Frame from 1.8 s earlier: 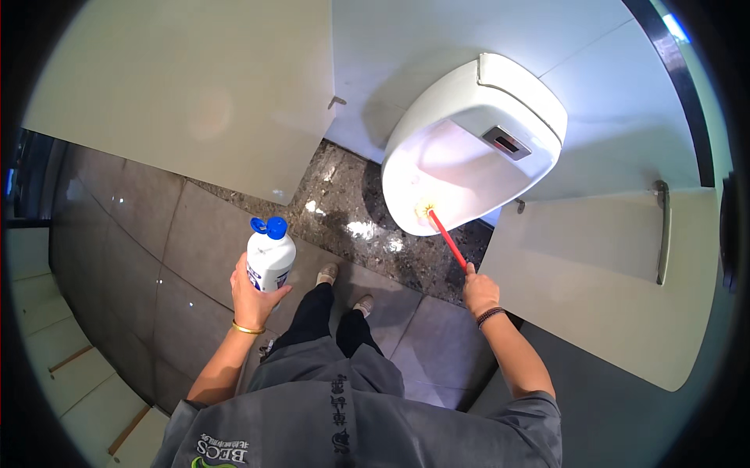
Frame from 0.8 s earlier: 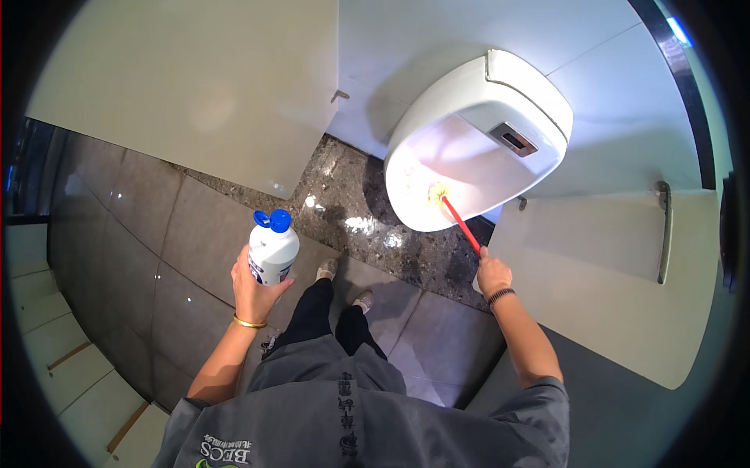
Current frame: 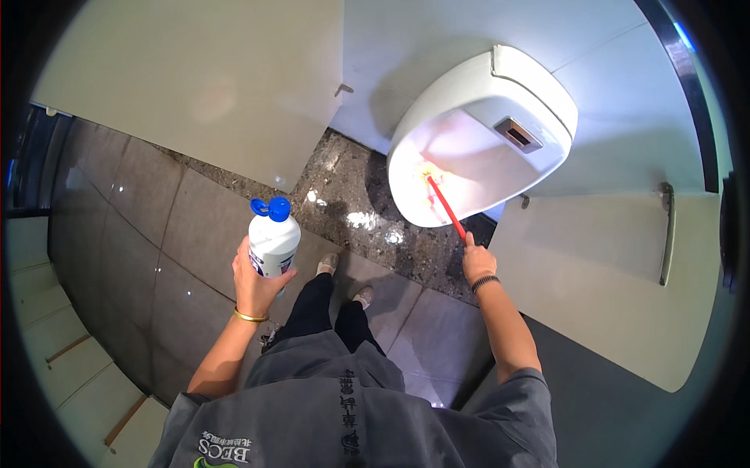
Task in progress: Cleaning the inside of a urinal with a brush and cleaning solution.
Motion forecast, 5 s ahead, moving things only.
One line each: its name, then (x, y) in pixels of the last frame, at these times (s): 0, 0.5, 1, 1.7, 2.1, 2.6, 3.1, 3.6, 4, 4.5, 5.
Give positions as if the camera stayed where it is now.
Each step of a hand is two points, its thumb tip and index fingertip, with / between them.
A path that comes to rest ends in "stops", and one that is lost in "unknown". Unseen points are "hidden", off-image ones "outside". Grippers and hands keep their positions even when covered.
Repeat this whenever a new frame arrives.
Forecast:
white cleaner bottle with blue flip cap: (273, 241) (271, 243) (278, 242) (278, 245) (283, 245) (328, 214) (364, 188) (403, 181) (387, 194) (310, 231) (259, 251)
red-handled toilet brush: (449, 209) (443, 206) (440, 209) (457, 219) (449, 207) (409, 245) (405, 237) (408, 234) (422, 224) (446, 224) (458, 220)
left hand: (291, 273)/(254, 233) (288, 276)/(250, 239) (292, 277)/(256, 235) (289, 278)/(257, 234) (292, 280)/(262, 232) (326, 247)/(317, 195) (354, 213)/(365, 172) (388, 199)/(402, 168) (369, 224)/(377, 173) (310, 265)/(294, 211) (274, 281)/(243, 236)
right hand: (470, 245)/(471, 234) (463, 244)/(466, 238) (458, 242)/(462, 241) (474, 254)/(475, 248) (463, 242)/(468, 242) (398, 277)/(406, 259) (374, 277)/(392, 263) (372, 272)/(392, 261) (392, 273)/(408, 256) (443, 270)/(447, 248) (475, 263)/(471, 241)

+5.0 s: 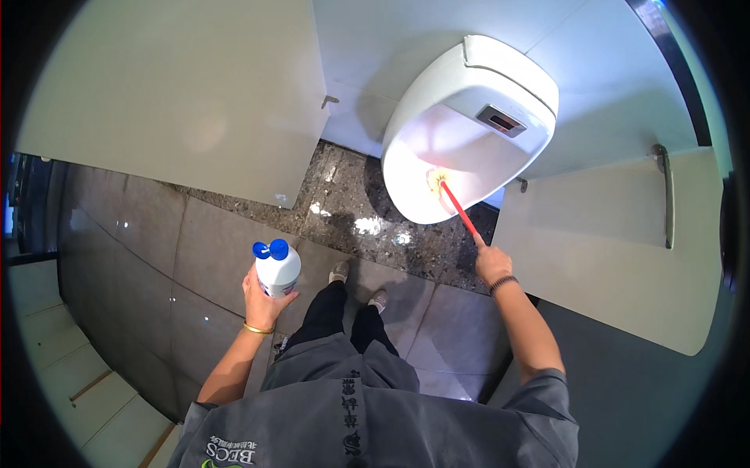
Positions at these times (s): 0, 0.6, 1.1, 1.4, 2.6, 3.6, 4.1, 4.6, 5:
white cleaner bottle with blue flip cap: (278, 270) (265, 273) (269, 272) (260, 275) (264, 284) (252, 283) (266, 287) (290, 240) (330, 178)
red-handled toilet brush: (463, 215) (442, 235) (452, 237) (495, 228) (504, 218) (494, 212) (492, 214) (493, 212) (484, 205)
left hand: (295, 296)/(261, 258) (289, 295)/(250, 264) (292, 295)/(252, 264) (286, 296)/(245, 270) (298, 305)/(250, 279) (285, 300)/(239, 278) (301, 306)/(251, 285) (317, 267)/(272, 235) (343, 212)/(308, 166)
right hand: (483, 255)/(477, 234) (470, 277)/(462, 253) (465, 273)/(466, 257) (499, 280)/(495, 261) (501, 278)/(507, 261) (505, 245)/(497, 234) (506, 243)/(494, 232) (512, 264)/(505, 247) (507, 281)/(508, 266)

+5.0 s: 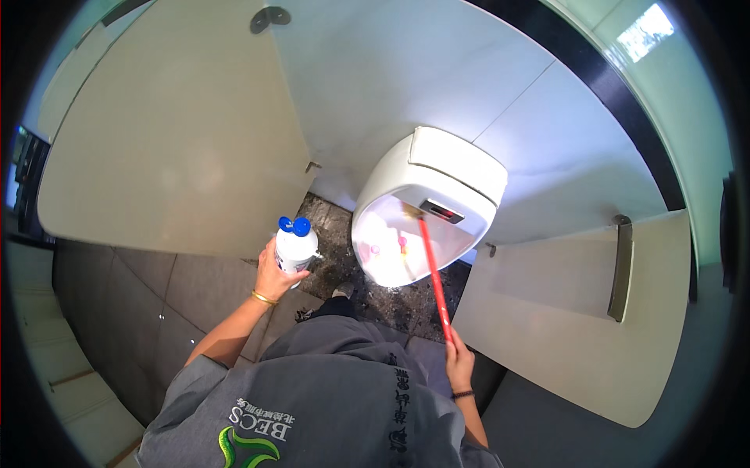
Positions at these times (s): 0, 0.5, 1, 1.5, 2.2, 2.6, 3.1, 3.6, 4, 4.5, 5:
white cleaner bottle with blue flip cap: (295, 247) (306, 221) (296, 239) (267, 321) (237, 355) (218, 358) (224, 355) (228, 358) (232, 365) stops
red-handled toilet brush: (435, 275) (454, 297) (446, 294) (446, 284) (420, 283) (407, 284) (403, 286) (394, 277) (398, 290) (400, 283) (403, 274)
left hand: (305, 276)/(278, 235) (314, 251)/(294, 207) (308, 267)/(283, 225) (290, 342)/(254, 315) (259, 371)/(224, 350) (241, 373)/(210, 354) (248, 371)/(218, 350) (254, 372)/(221, 351) (254, 377)/(226, 359) stops
right hand: (450, 344)/(453, 331) (455, 358)/(462, 345) (446, 354)/(453, 341) (448, 338)/(452, 326) (426, 295)/(419, 299) (409, 311)/(411, 297) (410, 317)/(412, 302) (403, 303)/(406, 289) (417, 325)/(417, 309) (420, 314)/(421, 302) (423, 311)/(424, 297)

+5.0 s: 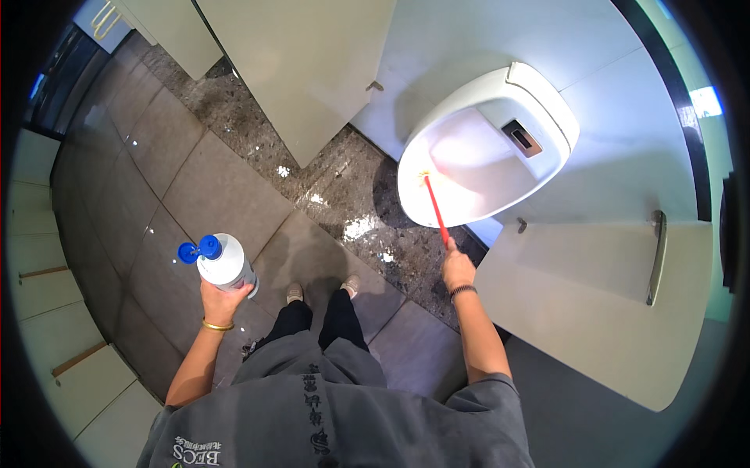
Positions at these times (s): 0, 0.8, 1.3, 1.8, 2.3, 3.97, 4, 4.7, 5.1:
white cleaner bottle with blue flip cap: (224, 264) (216, 262) (214, 258) (220, 253) (211, 264) (207, 268) (207, 267) (197, 258) (186, 261)
red-handled toilet brush: (438, 213) (421, 215) (418, 198) (452, 273) (444, 260) (473, 217) (467, 220) (480, 252) (477, 259)
left hand: (249, 286)/(222, 260) (244, 287)/(218, 258) (248, 286)/(224, 253) (249, 283)/(224, 248) (242, 292)/(214, 257) (233, 290)/(210, 265) (232, 288)/(209, 264) (227, 287)/(197, 249) (215, 285)/(181, 253)
right hand: (451, 257)/(453, 244) (419, 241)/(420, 230) (401, 244)/(406, 230) (438, 319)/(449, 305) (445, 295)/(449, 285) (479, 264)/(475, 249) (475, 258)/(470, 245) (467, 299)/(472, 283) (464, 305)/(467, 289)

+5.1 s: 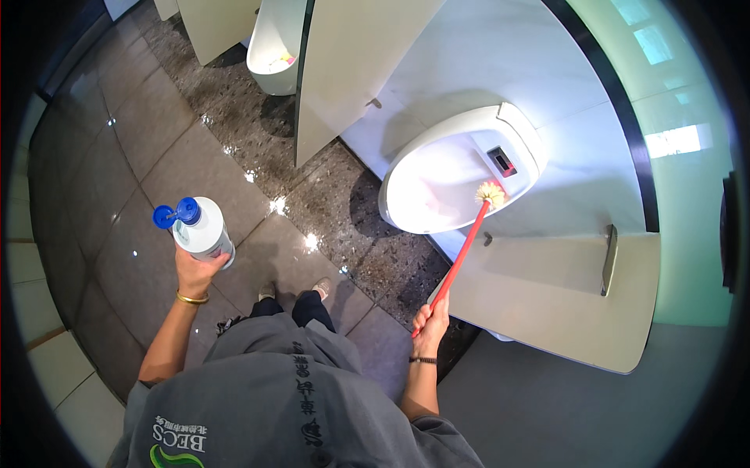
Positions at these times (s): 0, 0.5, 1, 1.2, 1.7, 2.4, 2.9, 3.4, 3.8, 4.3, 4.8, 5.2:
white cleaner bottle with blue flip cap: (202, 229) (201, 228) (200, 228) (198, 231) (201, 235) (192, 256) (190, 247) (204, 254) (182, 252) (184, 256) (186, 248) (193, 252)
red-handled toilet brush: (459, 259) (463, 249) (455, 214) (446, 215) (435, 187) (415, 188) (417, 211) (427, 239) (440, 239) (402, 257) (409, 247) (398, 255)
right hand: (447, 296)/(448, 284) (450, 281)/(453, 270) (444, 260)/(452, 248) (438, 254)/(444, 243) (431, 195)/(423, 192) (390, 201)/(407, 193) (402, 244)/(413, 235) (427, 276)/(430, 265) (442, 273)/(444, 268) (402, 297)/(408, 284) (411, 299)/(418, 283) (413, 287)/(412, 277)

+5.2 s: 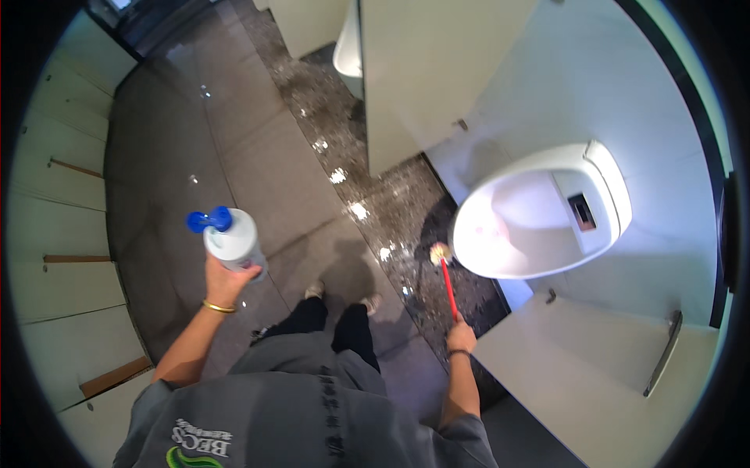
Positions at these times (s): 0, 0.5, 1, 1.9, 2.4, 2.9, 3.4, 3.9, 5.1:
white cleaner bottle with blue flip cap: (233, 240) (250, 246) (248, 239) (267, 208) (289, 199) (271, 204) (262, 212) (252, 217) (262, 217)
red-handled toilet brush: (450, 289) (459, 308) (432, 274) (508, 308) (551, 293) (532, 321) (496, 313) (524, 265) (513, 259)
left hand: (259, 269)/(230, 234) (268, 276)/(243, 243) (270, 267)/(252, 236) (288, 241)/(265, 191) (305, 237)/(285, 185) (289, 235)/(265, 190) (285, 244)/(256, 198) (278, 248)/(250, 205) (287, 250)/(262, 204)
right hand: (456, 325)/(459, 315) (456, 330)/(458, 324) (430, 300)/(428, 292) (460, 335)/(473, 329) (483, 335)/(501, 330) (473, 356)/(491, 350) (486, 342)/(491, 325) (520, 282)/(519, 272) (507, 280)/(509, 269)

